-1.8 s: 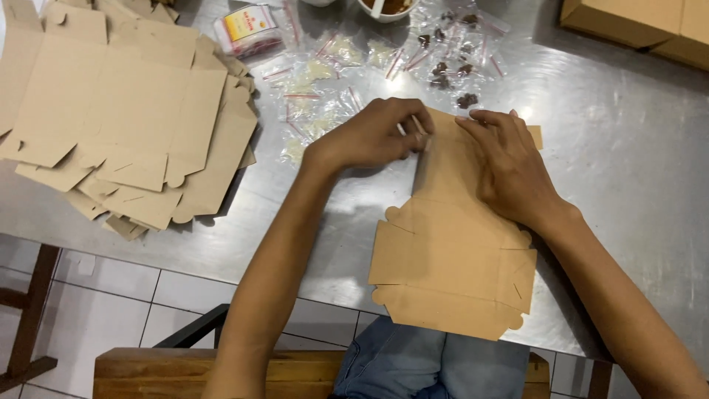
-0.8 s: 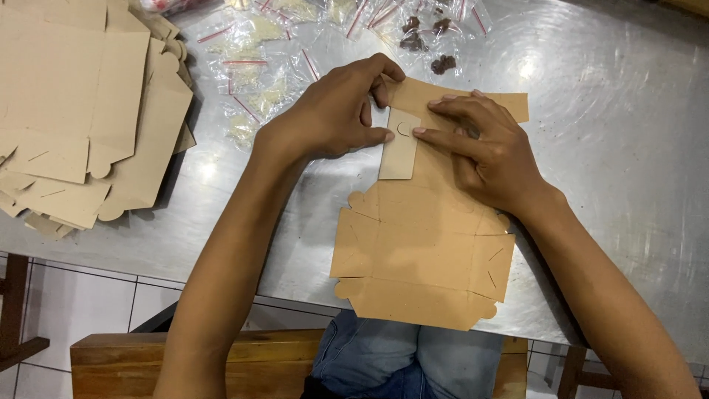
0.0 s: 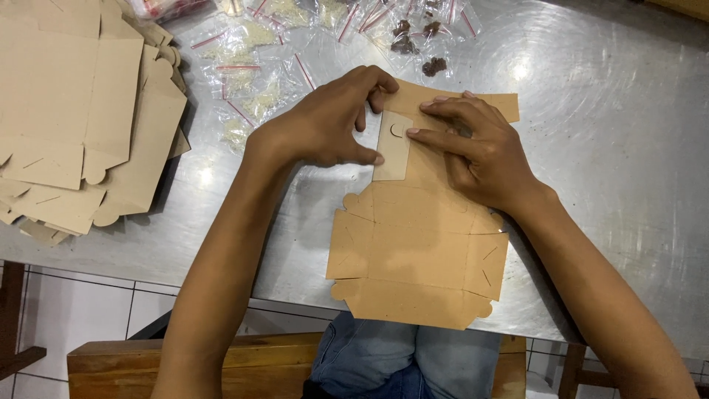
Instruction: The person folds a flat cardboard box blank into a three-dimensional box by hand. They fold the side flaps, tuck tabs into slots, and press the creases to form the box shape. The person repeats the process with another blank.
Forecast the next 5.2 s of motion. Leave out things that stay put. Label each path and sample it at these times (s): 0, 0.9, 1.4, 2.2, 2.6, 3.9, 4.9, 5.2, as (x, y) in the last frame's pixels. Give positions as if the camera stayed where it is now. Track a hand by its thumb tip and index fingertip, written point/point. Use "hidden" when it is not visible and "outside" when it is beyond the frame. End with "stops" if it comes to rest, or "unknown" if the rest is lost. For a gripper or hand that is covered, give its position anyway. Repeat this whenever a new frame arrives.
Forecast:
left hand: (375, 164)/(389, 99) (379, 134)/(389, 93) (376, 166)/(398, 97) (376, 156)/(396, 94) (386, 123)/(389, 83) (376, 180)/(401, 76) (380, 119)/(391, 75) (380, 113)/(388, 72)

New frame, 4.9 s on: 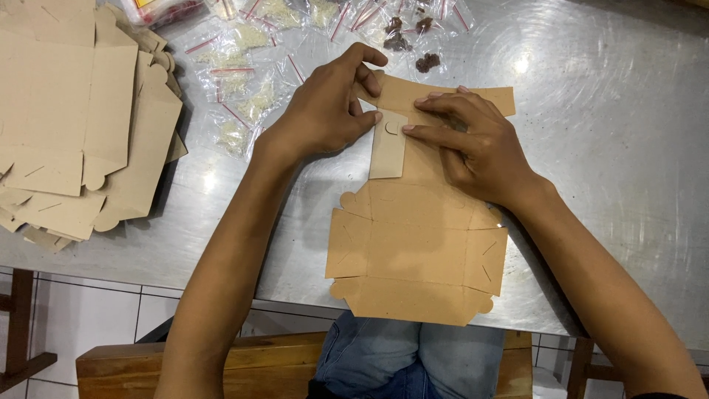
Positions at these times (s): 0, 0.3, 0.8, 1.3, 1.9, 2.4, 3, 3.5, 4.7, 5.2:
brown cardboard box blank: (421, 202) (421, 202) (421, 202) (422, 202) (419, 202) (422, 200) (535, 119) (457, 140) (446, 127) (447, 128)
left hand: (374, 117)/(383, 72) (373, 111)/(380, 69) (374, 124)/(379, 75) (371, 156)/(383, 90) (371, 180)/(383, 90) (382, 174)/(386, 83) (391, 68)/(372, 1) (386, 150)/(430, 155) (421, 177)/(472, 176) (420, 178)/(472, 177)
right hand: (445, 129)/(407, 133) (444, 131)/(407, 132) (443, 130)/(408, 133) (446, 130)/(409, 132) (444, 126)/(417, 125) (467, 176)/(479, 99) outside/(664, 65) (528, 169)/(508, 170) (488, 185)/(498, 188) (492, 212)/(489, 218)

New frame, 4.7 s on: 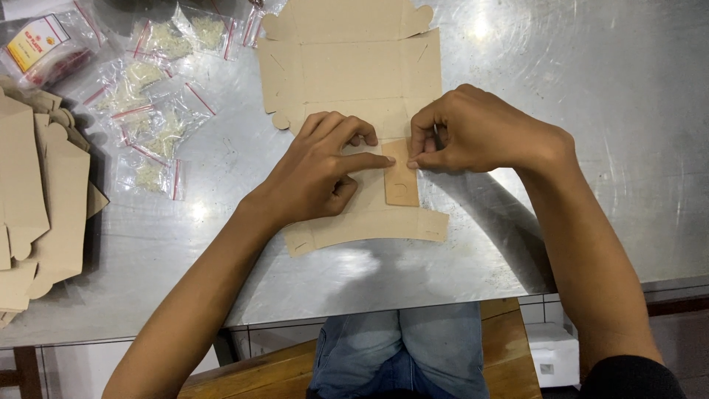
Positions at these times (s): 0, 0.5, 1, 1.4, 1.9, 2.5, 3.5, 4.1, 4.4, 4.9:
brown cardboard box blank: (357, 120) (357, 121) (359, 120) (358, 125) (354, 125) (355, 125) (351, 123) (357, 120) (348, 149) (349, 148)
left hand: (347, 174)/(392, 162) (345, 174)/(392, 163) (342, 171)/(353, 84) (339, 162)/(311, 60) (302, 148)/(278, 50) (311, 181)/(293, 63) (311, 217)/(327, 139) (354, 201)/(351, 141) (364, 205)/(346, 136) (391, 226)/(385, 144)
right hand: (413, 167)/(423, 168) (422, 192)/(420, 199) (408, 206)/(346, 150) (387, 187)/(335, 158) (386, 189)/(333, 160) (388, 188)/(334, 159) (399, 145)/(364, 111) (434, 118)/(438, 127) (402, 159)/(399, 161) (402, 166)/(398, 128)

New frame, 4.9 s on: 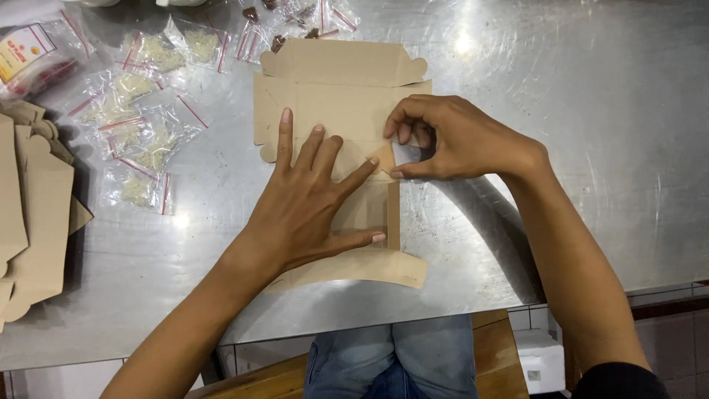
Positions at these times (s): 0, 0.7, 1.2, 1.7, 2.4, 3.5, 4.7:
right hand: (395, 180)/(391, 143) (386, 157)/(389, 131) (386, 144)/(390, 130) (390, 153)/(387, 131) (395, 177)/(386, 135) (391, 143)/(387, 130) (389, 163)/(384, 134)

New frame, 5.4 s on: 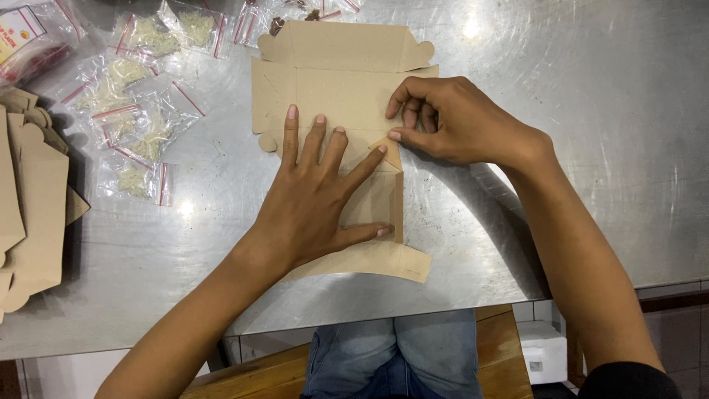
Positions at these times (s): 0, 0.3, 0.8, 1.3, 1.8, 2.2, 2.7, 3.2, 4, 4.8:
left hand: (392, 232)/(385, 144) (392, 234)/(386, 146) (391, 231)/(384, 147) (367, 190)/(353, 109) (252, 127)/(240, 143) (264, 130)/(254, 138) (284, 127)/(279, 145) (294, 149)/(289, 136) (293, 131)/(277, 115) (287, 166)/(283, 130)
right hand: (391, 138)/(391, 123) (395, 154)/(389, 124) (400, 172)/(387, 125) (392, 144)/(388, 124) (393, 131)/(388, 122) (392, 155)/(384, 124) (391, 157)/(384, 123) (353, 145)/(337, 141) (333, 167)/(303, 146) (333, 168)/(305, 145)

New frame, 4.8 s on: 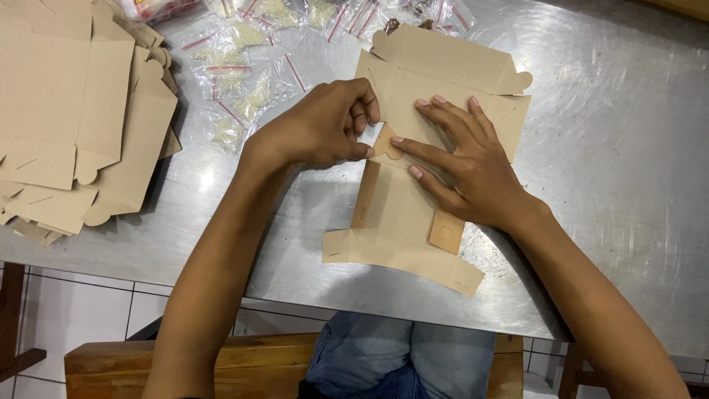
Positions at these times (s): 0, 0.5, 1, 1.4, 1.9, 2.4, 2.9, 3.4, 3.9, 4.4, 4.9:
left hand: (366, 157)/(372, 123) (372, 140)/(373, 116) (381, 128)/(375, 105) (380, 132)/(374, 108) (368, 152)/(372, 120) (372, 151)/(371, 120) (379, 135)/(371, 113) (381, 127)/(372, 108) (371, 144)/(372, 118) (370, 156)/(371, 122) (369, 143)/(397, 131)
right hand: (413, 169)/(395, 141) (414, 168)/(395, 141) (413, 168)/(395, 141) (414, 168)/(395, 143) (414, 167)/(396, 142) (414, 168)/(396, 141) (415, 167)/(396, 143) (414, 167)/(396, 142) (414, 168)/(396, 143) (415, 167)/(397, 143) (492, 162)/(463, 153)

